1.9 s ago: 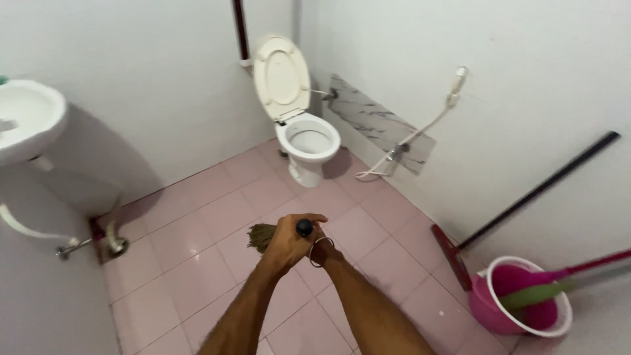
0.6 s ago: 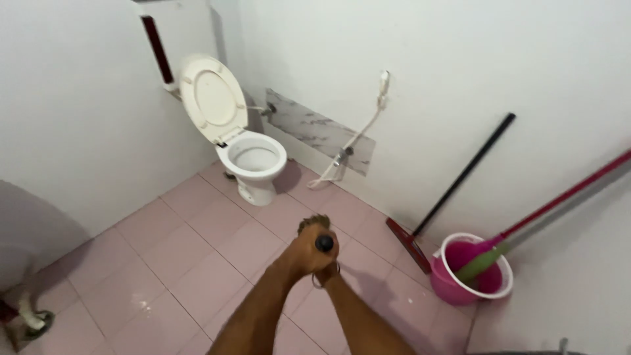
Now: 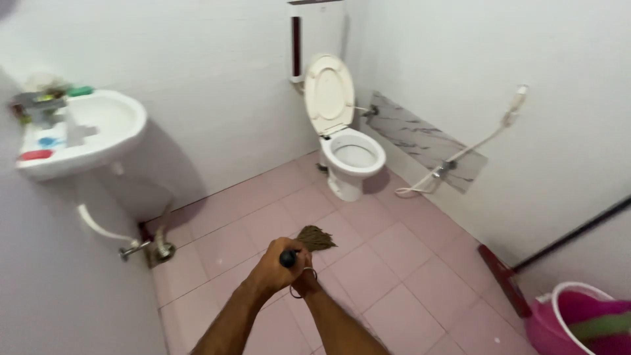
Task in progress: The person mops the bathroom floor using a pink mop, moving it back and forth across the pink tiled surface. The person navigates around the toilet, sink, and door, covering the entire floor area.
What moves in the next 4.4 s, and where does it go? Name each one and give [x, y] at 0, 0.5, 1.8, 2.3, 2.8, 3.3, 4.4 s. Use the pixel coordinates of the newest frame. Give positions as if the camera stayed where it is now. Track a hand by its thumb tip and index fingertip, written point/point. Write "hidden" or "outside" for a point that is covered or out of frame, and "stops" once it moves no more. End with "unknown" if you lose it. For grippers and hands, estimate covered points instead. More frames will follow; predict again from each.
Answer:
pink string mop with black grip: [300, 248] [200, 282] [333, 242] [407, 245] [398, 235] [327, 239] [305, 241]
left hand: [301, 258]/[303, 267] [191, 295]/[205, 297] [366, 241]/[379, 239] [454, 253]/[460, 258] [420, 246]/[422, 252] [331, 241]/[334, 250] [310, 255]/[312, 246]
right hand: [296, 247]/[287, 246] [196, 288]/[191, 291] [347, 239]/[341, 238] [408, 251]/[404, 250] [392, 232]/[383, 232] [306, 236]/[305, 228] [298, 239]/[299, 242]

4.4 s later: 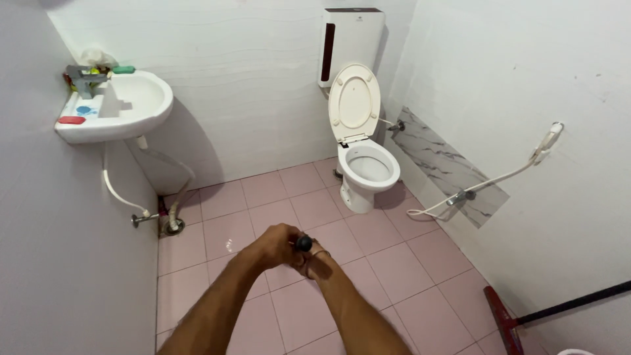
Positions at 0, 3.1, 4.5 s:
pink string mop with black grip: [302, 244] [298, 210] [293, 174]
left hand: [300, 258]/[305, 249] [308, 219]/[310, 228] [303, 178]/[307, 185]
right hand: [298, 240]/[298, 243] [299, 222]/[301, 228] [293, 189]/[293, 193]

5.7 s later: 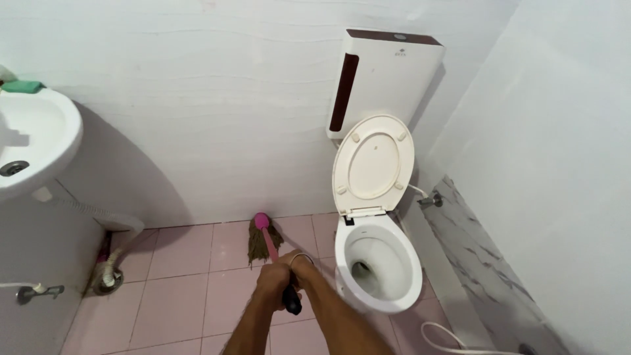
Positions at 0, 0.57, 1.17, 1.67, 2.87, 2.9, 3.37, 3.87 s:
pink string mop with black grip: [273, 252] [279, 253] [287, 250] [286, 269] [246, 314] [244, 316] outside outside
left hand: [287, 267]/[292, 274] [292, 262]/[299, 269] [300, 259]/[306, 270] [285, 287]/[301, 299] [255, 342]/[273, 349] [254, 345]/[272, 352] outside outside
right hand: [314, 260]/[318, 267] [337, 292]/[342, 299] [288, 273]/[294, 281] [276, 287]/[280, 289] [248, 344]/[245, 325] [247, 347]/[243, 330] outside outside

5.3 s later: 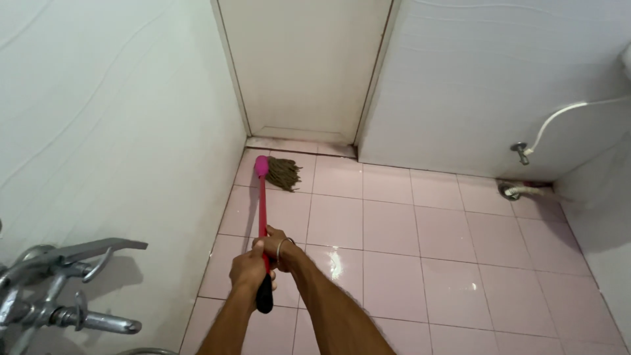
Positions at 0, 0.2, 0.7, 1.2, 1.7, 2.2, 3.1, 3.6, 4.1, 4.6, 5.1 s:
pink string mop with black grip: [262, 219] [260, 214] [307, 211] [379, 227] [465, 261] [533, 285] [475, 270] [387, 256] [308, 245] [280, 209] [277, 191]
left hand: [262, 241]/[272, 258] [264, 230]/[274, 250] [317, 223]/[321, 246] [388, 245]/[386, 265] [475, 278]/[465, 302] [541, 298]/[530, 329] [452, 289]/[451, 313] [370, 283]/[375, 298] [296, 276]/[303, 288] [274, 244]/[274, 227] [262, 201]/[262, 204]
right hand: [255, 244]/[262, 231] [257, 231]/[256, 228] [304, 224]/[301, 225] [373, 241]/[372, 239] [453, 274]/[447, 273] [513, 295]/[504, 292] [443, 284]/[445, 284] [364, 275]/[368, 270] [293, 266]/[298, 263] [278, 212]/[273, 212] [258, 206]/[260, 205]

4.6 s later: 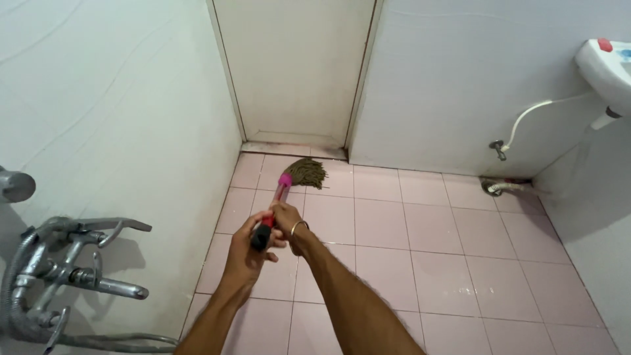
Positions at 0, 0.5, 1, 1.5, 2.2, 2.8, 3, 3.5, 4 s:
pink string mop with black grip: [277, 199] [274, 180] [291, 175] [306, 173] [356, 179] [429, 192] [462, 200] [542, 210] [605, 222]
left hand: [274, 229]/[273, 214] [262, 186]/[262, 190] [284, 181]/[282, 188] [303, 177]/[302, 189] [350, 177]/[352, 179] [426, 181]/[426, 183] [462, 190]/[463, 192] [567, 211]/[563, 215] outside
right hand: [274, 204]/[269, 204] [256, 197]/[258, 196] [271, 196]/[271, 192] [285, 195]/[284, 189] [331, 189]/[332, 192] [399, 194]/[400, 195] [432, 201]/[431, 204] [514, 218]/[513, 217] [578, 234]/[579, 230]

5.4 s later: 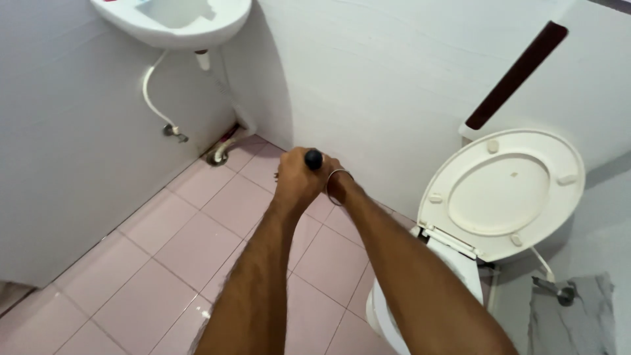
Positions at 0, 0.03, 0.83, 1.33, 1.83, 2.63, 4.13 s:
pink string mop with black grip: [310, 166] [310, 166] [327, 145] [331, 145] [349, 136] [349, 132] [338, 127]
left hand: [325, 154]/[323, 171] [326, 155]/[325, 170] [348, 143]/[339, 153] [351, 137]/[344, 151] [369, 121]/[363, 138] [369, 113]/[364, 130] [349, 109]/[341, 126]
right hand: [312, 165]/[310, 162] [312, 168]/[310, 162] [320, 156]/[323, 152] [319, 160]/[325, 152] [334, 145]/[332, 149] [334, 141]/[335, 144] [330, 132]/[327, 138]

